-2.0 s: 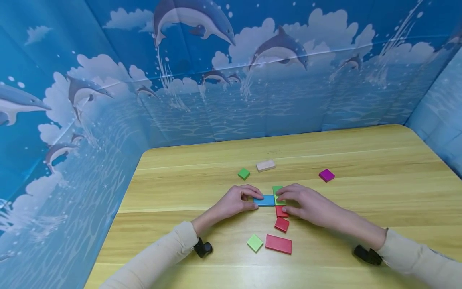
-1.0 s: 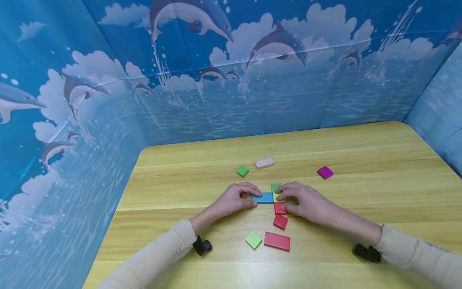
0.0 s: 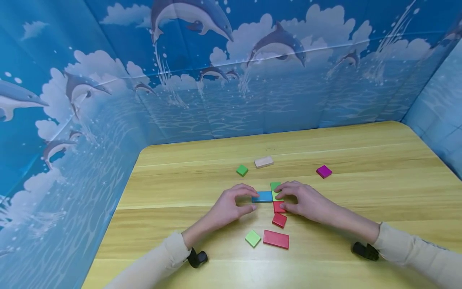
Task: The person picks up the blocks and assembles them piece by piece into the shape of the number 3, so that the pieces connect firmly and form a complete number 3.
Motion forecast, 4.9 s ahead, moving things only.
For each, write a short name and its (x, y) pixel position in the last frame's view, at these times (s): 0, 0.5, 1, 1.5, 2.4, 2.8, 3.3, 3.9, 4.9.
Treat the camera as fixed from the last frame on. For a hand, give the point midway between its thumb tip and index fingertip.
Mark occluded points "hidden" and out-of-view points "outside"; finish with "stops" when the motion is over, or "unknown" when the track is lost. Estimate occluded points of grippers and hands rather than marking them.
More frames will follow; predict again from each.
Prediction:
red rectangular block: (276, 239) (276, 239) (276, 241) (273, 238) (267, 231) stops
light green square block: (253, 238) (253, 238) (253, 238) (253, 238) (253, 238) (253, 238) (253, 238) (253, 238) (246, 225)
left hand: (265, 202) (278, 232) (280, 244) (277, 241) (271, 234) (271, 233) (272, 231) (263, 233) (257, 227)

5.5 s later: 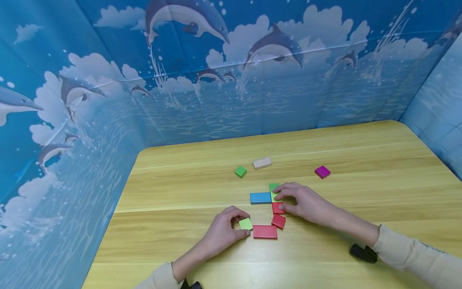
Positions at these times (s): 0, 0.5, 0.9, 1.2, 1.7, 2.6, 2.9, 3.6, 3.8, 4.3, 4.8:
left hand: (257, 226) (255, 215) (254, 204) (257, 197) (266, 197) stops

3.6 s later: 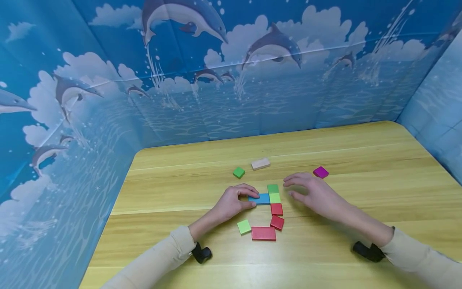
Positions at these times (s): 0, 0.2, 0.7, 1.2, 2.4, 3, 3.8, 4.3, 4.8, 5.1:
magenta square block: (320, 173) (320, 173) (320, 173) (320, 171) (314, 173) (300, 173) (282, 175) (275, 175) (272, 176) (271, 176)
right hand: (294, 191) (300, 185) (313, 177) (321, 173) (321, 173) (308, 172) (291, 174) (283, 176) (279, 177) (279, 177)

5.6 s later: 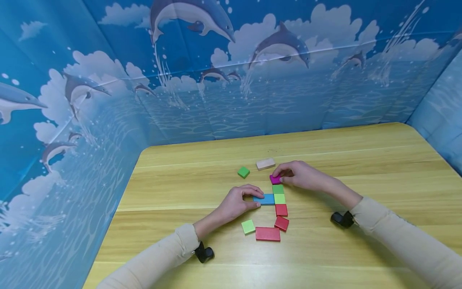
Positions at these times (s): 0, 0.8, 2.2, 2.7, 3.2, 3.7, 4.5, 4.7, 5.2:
left hand: (270, 201) (269, 200) (269, 200) (269, 200) (270, 197) (264, 171) (268, 164) (271, 165) (272, 167)
right hand: (283, 179) (284, 178) (287, 203) stops

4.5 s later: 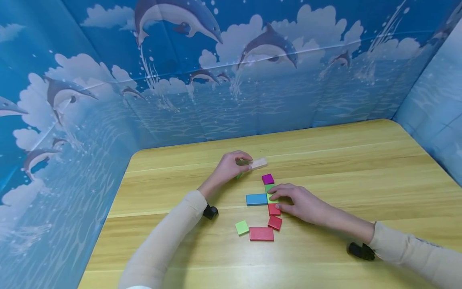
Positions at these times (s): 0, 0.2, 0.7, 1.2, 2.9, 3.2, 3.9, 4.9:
beige rectangular block: (258, 164) (258, 164) (258, 163) (255, 164) (252, 172) stops
left hand: (260, 164) (263, 165) (264, 167) (261, 166) (259, 175) (259, 175) (259, 176) (250, 171)

